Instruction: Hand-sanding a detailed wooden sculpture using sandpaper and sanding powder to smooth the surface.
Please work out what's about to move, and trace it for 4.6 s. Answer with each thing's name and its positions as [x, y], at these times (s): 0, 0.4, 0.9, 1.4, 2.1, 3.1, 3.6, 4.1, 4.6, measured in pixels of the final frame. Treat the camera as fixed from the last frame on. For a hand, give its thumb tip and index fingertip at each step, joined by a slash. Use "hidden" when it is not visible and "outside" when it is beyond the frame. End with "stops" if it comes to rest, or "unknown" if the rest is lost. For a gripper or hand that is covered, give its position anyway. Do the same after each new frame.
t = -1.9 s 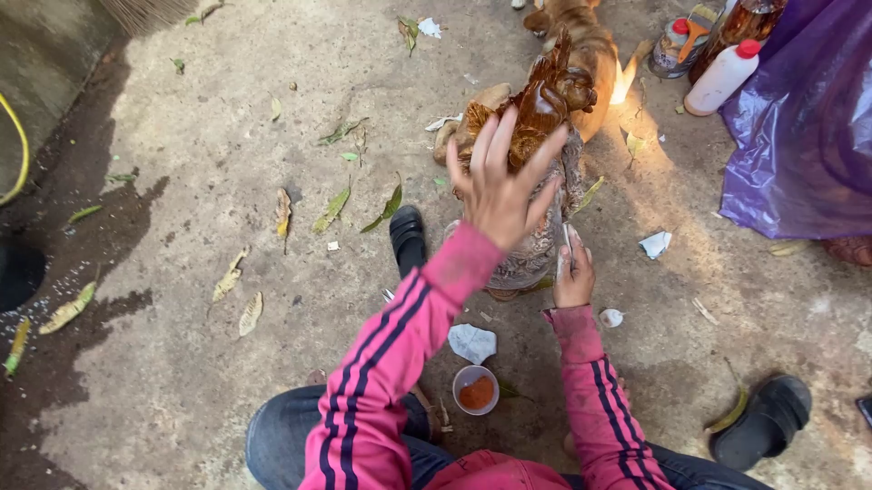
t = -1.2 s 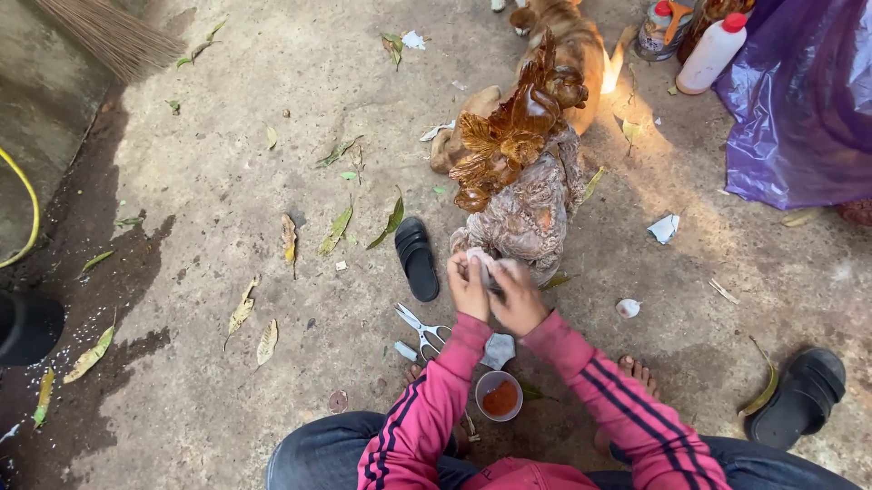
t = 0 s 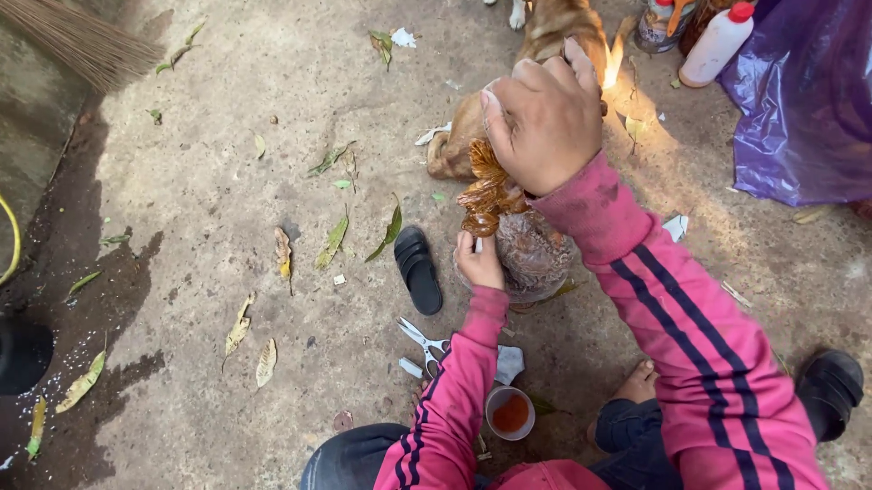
carved wooden sculpture: [520, 197] [528, 193] [530, 196] [523, 195] [515, 200] [512, 205] stops
folded piece of sandpaper: [478, 244] [514, 243] [514, 233] [511, 233] [511, 234] [517, 258] [519, 246] [523, 239] [514, 288]
left hand: [490, 230]/[485, 226] [513, 255]/[507, 217] [513, 242]/[501, 219] [508, 236]/[498, 218] [513, 243]/[497, 216] [512, 266]/[505, 228] [519, 249]/[514, 221] [513, 235]/[513, 219] [512, 290]/[516, 266]
right hand: [491, 92]/[500, 100] [503, 91]/[509, 94] [505, 90]/[514, 93] [505, 93]/[512, 96] [496, 96]/[507, 99] [495, 96]/[506, 106] [494, 98]/[502, 106] [492, 102]/[503, 109] [486, 105]/[503, 119]

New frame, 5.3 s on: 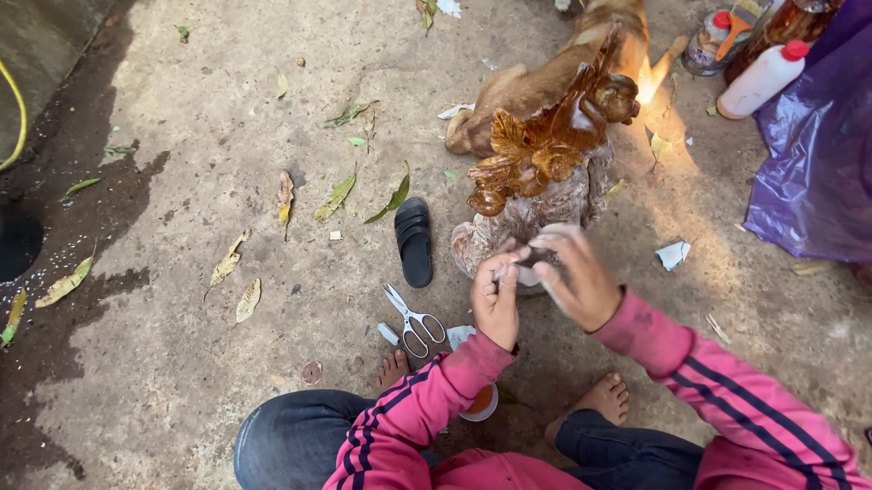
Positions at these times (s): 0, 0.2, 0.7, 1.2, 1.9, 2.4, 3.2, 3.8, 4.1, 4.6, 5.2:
folded piece of sandpaper: [526, 267] [524, 270] [550, 219] hidden hidden hidden hidden hidden hidden hidden [557, 221]
left hand: [513, 264]/[522, 261] [504, 265]/[521, 260] [500, 181]/[480, 140] [510, 186]/[513, 180] [500, 187]/[507, 182] [501, 194]/[506, 189] stops
right hand: [538, 260]/[533, 240] [521, 285]/[524, 262] [546, 214]/[561, 226] [553, 214]/[561, 226] [559, 215]/[564, 227] [564, 220]/[571, 221] [558, 212]/[562, 223] [564, 222]/[563, 233] [562, 225]/[566, 234] [565, 213]/[569, 220] [555, 208]/[537, 208]

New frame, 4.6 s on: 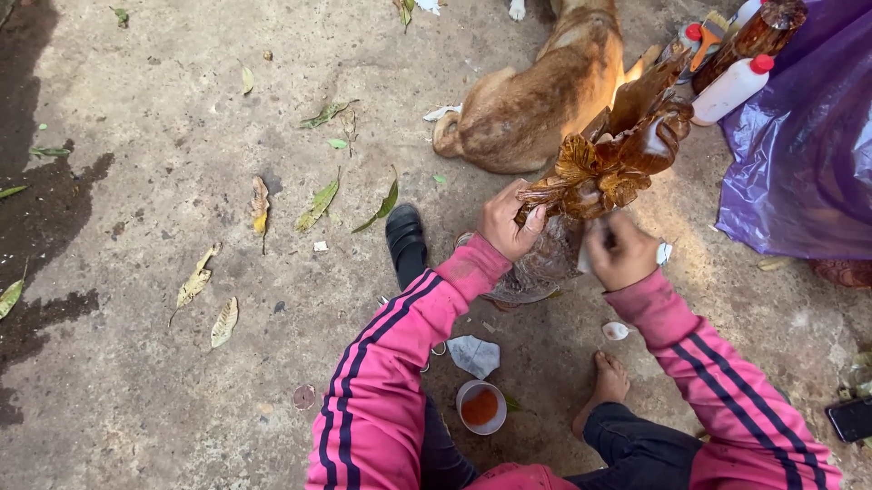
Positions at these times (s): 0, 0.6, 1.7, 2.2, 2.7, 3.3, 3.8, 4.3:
folded piece of sandpaper: hidden [589, 232] [629, 211] hidden hidden hidden hidden hidden
right hand: [590, 223]/[594, 229] [585, 219]/[567, 219] [623, 210]/[627, 207] [578, 233]/[587, 245] [572, 227]/[581, 240] [577, 237]/[584, 248] stops

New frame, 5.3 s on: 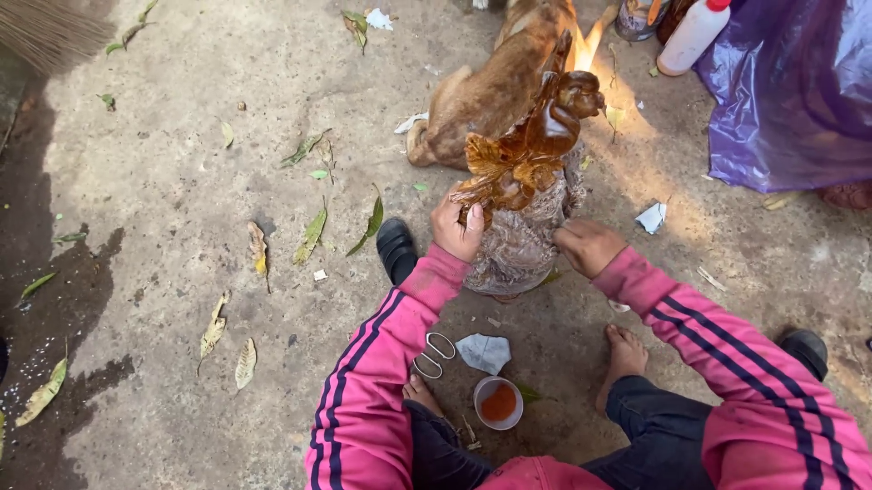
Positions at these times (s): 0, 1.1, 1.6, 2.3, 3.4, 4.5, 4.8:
carved wooden sculpture: [523, 181] [529, 180] [535, 181] [547, 180] [541, 182] [550, 185] [550, 185]
folded piece of sandpaper: hidden hidden [575, 265] [590, 317] [590, 323] [571, 261] [584, 219]
left hand: [478, 208]/[481, 184] [485, 219]/[480, 194] [523, 290]/[486, 250] [490, 300]/[480, 266] [509, 294]/[469, 267] [482, 228]/[459, 193] [513, 211]/[469, 152]
right hand: [558, 234]/[561, 239] [564, 243]/[565, 239] [569, 268]/[573, 261] [582, 322]/[582, 309] [583, 331]/[586, 316] [565, 266]/[562, 254] [580, 219]/[575, 206]

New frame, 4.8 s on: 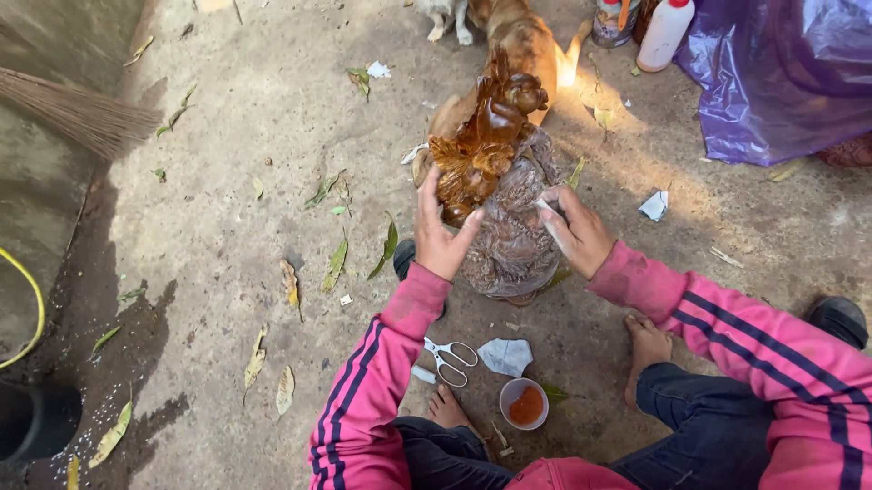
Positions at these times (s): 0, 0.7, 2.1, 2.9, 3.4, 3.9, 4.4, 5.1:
folded piece of sandpaper: [550, 211] [482, 227] [465, 230] [450, 235] [460, 233] [445, 237] [442, 236] [491, 232]
left hand: [479, 209]/[434, 164] [486, 232]/[465, 197] [478, 226]/[465, 205] [478, 230]/[469, 213] [488, 232]/[470, 205] [491, 233]/[468, 200] [488, 230]/[464, 198] [479, 230]/[461, 204]
right hand: [545, 212]/[542, 201] [487, 233]/[482, 234] [479, 242]/[474, 236] [462, 248]/[458, 240] [478, 242]/[469, 233] [459, 249]/[447, 245] [461, 243]/[446, 242] [505, 239]/[496, 235]

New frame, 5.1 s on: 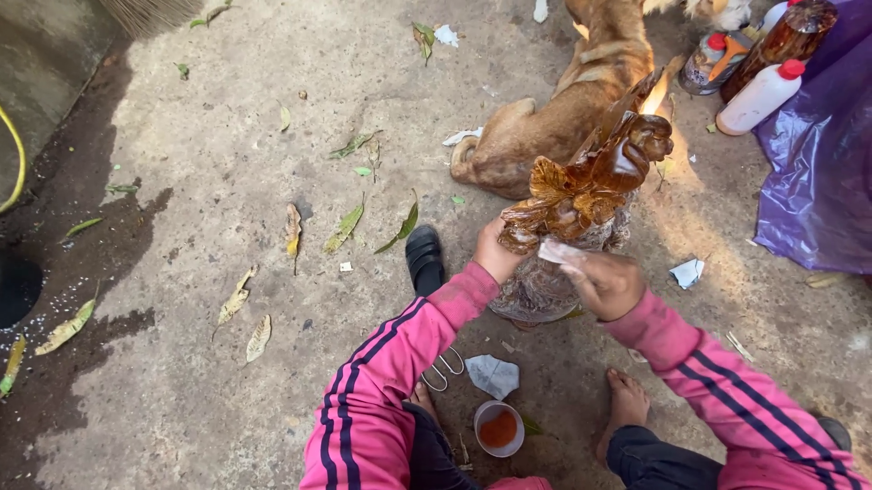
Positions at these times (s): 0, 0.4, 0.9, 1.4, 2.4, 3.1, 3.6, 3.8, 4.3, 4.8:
carved wooden sculpture: [572, 207] [567, 210] [575, 209] [573, 206] [573, 206] [567, 223] [571, 222] [575, 221] [574, 219] [574, 226]
folded piece of sandpaper: [559, 253] [552, 267] [569, 249] [523, 306] [447, 248] [519, 245] [492, 241] [516, 239] [518, 241] [491, 234]
left hand: [541, 244]/[529, 212] [538, 249]/[529, 219] [532, 254]/[503, 213] [508, 287]/[517, 284] [456, 258]/[442, 255] [530, 249]/[536, 240] [487, 245]/[497, 235] [523, 244]/[533, 236] [511, 256]/[527, 237] [496, 246]/[508, 232]
right hand: [573, 265]/[563, 257] [565, 282]/[560, 274] [573, 261]/[564, 252] [516, 334]/[519, 279] [655, 169]/[675, 124] [563, 168]/[563, 154] [567, 162]/[572, 154] [572, 158]/[574, 153] [577, 154]/[578, 151] [575, 151]/[580, 152]

